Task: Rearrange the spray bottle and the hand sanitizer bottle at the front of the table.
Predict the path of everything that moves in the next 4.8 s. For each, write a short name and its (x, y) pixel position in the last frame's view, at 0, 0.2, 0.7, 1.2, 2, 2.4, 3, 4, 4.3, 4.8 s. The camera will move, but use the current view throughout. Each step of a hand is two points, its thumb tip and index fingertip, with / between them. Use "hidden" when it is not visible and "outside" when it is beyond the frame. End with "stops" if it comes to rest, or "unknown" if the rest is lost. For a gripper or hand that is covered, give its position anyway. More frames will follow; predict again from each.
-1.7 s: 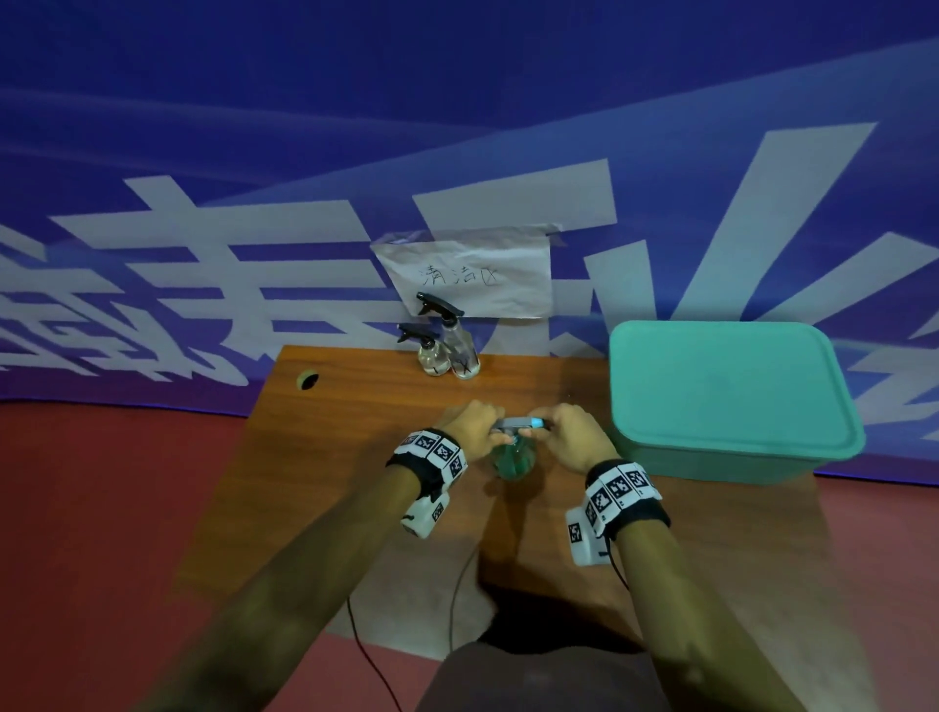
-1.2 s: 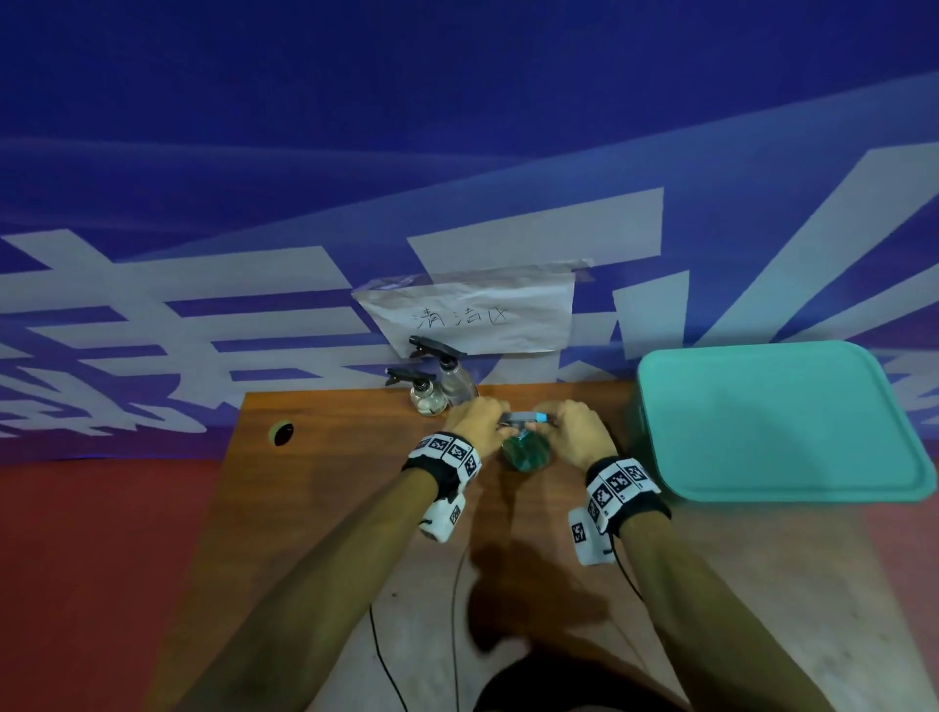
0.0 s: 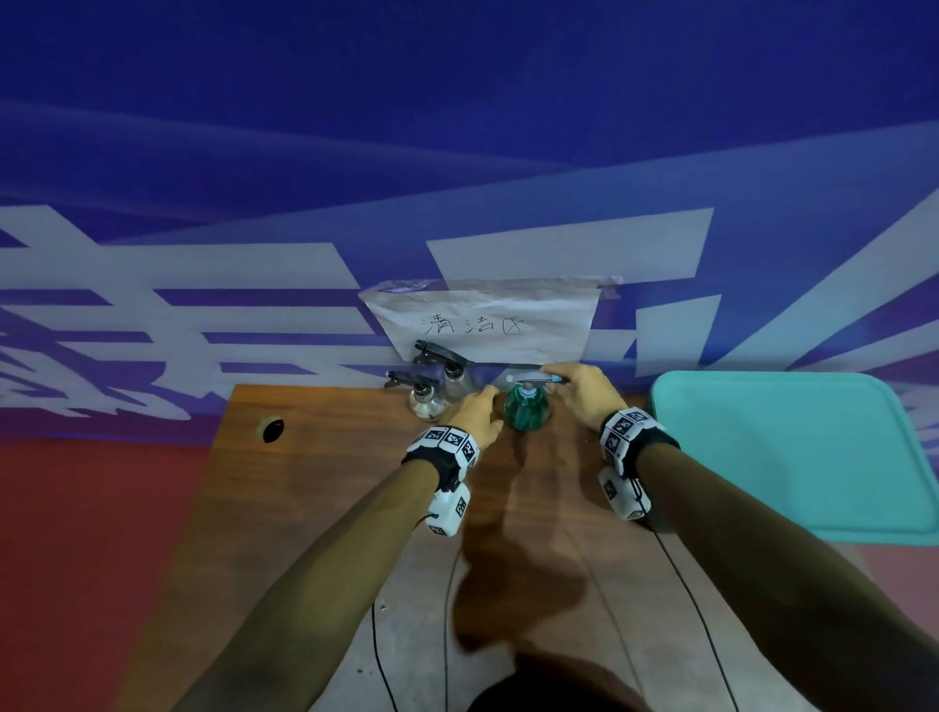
left hand: (499, 421)/(495, 393) (509, 428)/(501, 401) (526, 411)/(510, 384) (524, 410)/(517, 401) (512, 414)/(521, 404) (516, 416)/(520, 405) (519, 424)/(521, 403) (455, 408)/(447, 388) (461, 397)/(445, 372) (452, 388)/(450, 384)
right hand: (552, 387)/(542, 371) (546, 388)/(532, 362) (531, 389)/(517, 373) (538, 396)/(539, 386) (523, 401)/(535, 390) (528, 400)/(532, 388) (535, 390)/(535, 382) (476, 413)/(473, 374) (471, 391)/(470, 353) (458, 375)/(456, 363)

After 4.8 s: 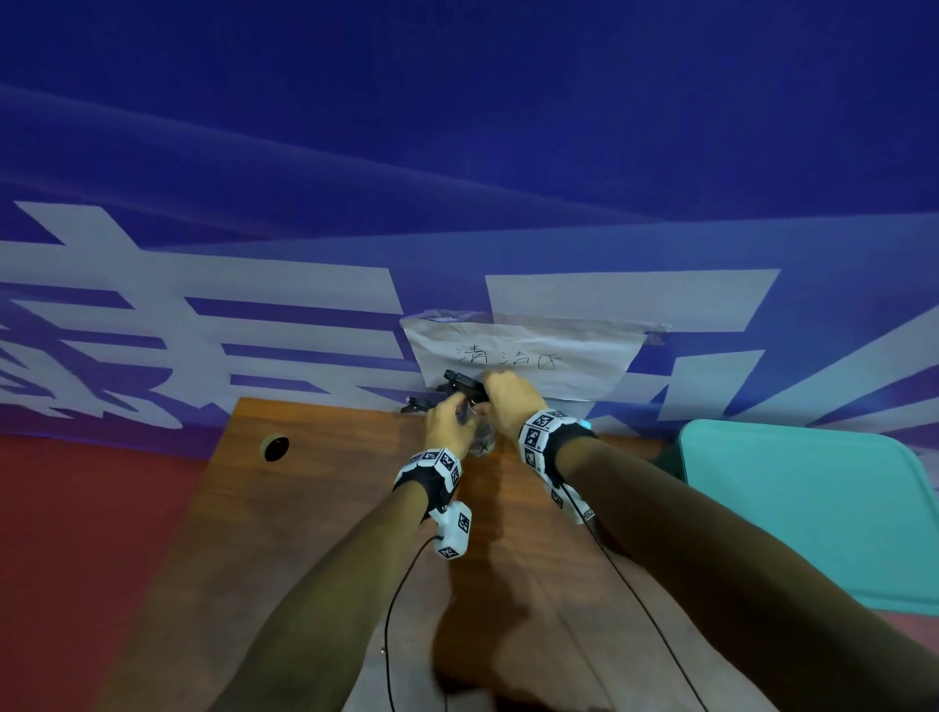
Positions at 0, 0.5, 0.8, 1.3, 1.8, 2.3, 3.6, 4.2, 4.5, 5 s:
small clear spray bottle with black trigger: (430, 411) (430, 411) (430, 411) (430, 411) (430, 411) (430, 411) (430, 411) (436, 432) stops
left hand: (474, 419)/(472, 415) (464, 425)/(475, 409) (460, 423)/(473, 407) (459, 424)/(473, 406) (471, 429)/(477, 417) (466, 427)/(473, 414) (431, 460)/(434, 453) (426, 459)/(434, 455) (434, 454)/(427, 432) (439, 442)/(434, 421)
right hand: (485, 407)/(483, 394) (469, 410)/(480, 395) (468, 415)/(477, 397) (470, 409)/(478, 399) (472, 427)/(475, 394) (473, 411)/(482, 391) (490, 414)/(502, 376) (454, 461)/(447, 437) (455, 446)/(453, 404) (461, 437)/(457, 407)

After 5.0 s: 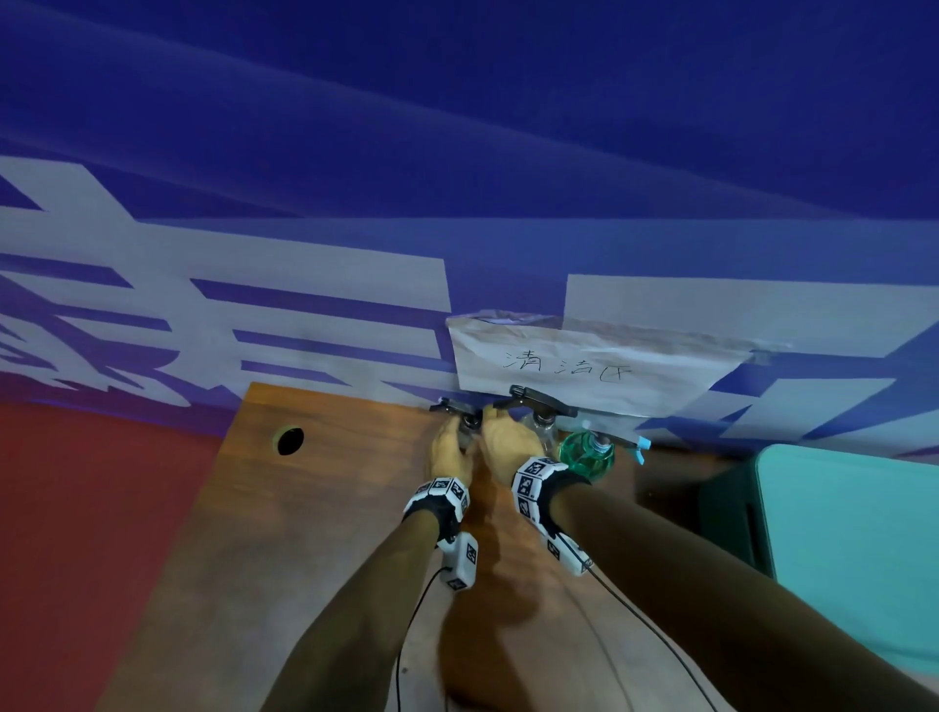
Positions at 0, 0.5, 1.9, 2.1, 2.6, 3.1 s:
small clear spray bottle with black trigger: (469, 432) (465, 433) (463, 432) (464, 431) (482, 434) (496, 435)
left hand: (470, 446)/(465, 421) (459, 440)/(471, 430) (459, 438)/(468, 435) (468, 440)/(471, 444) (496, 443)/(482, 440) (538, 465)/(485, 424)
right hand: (497, 445)/(492, 409) (474, 425)/(481, 407) (472, 433)/(480, 409) (474, 429)/(482, 412) (543, 483)/(548, 491) (573, 471)/(591, 456)

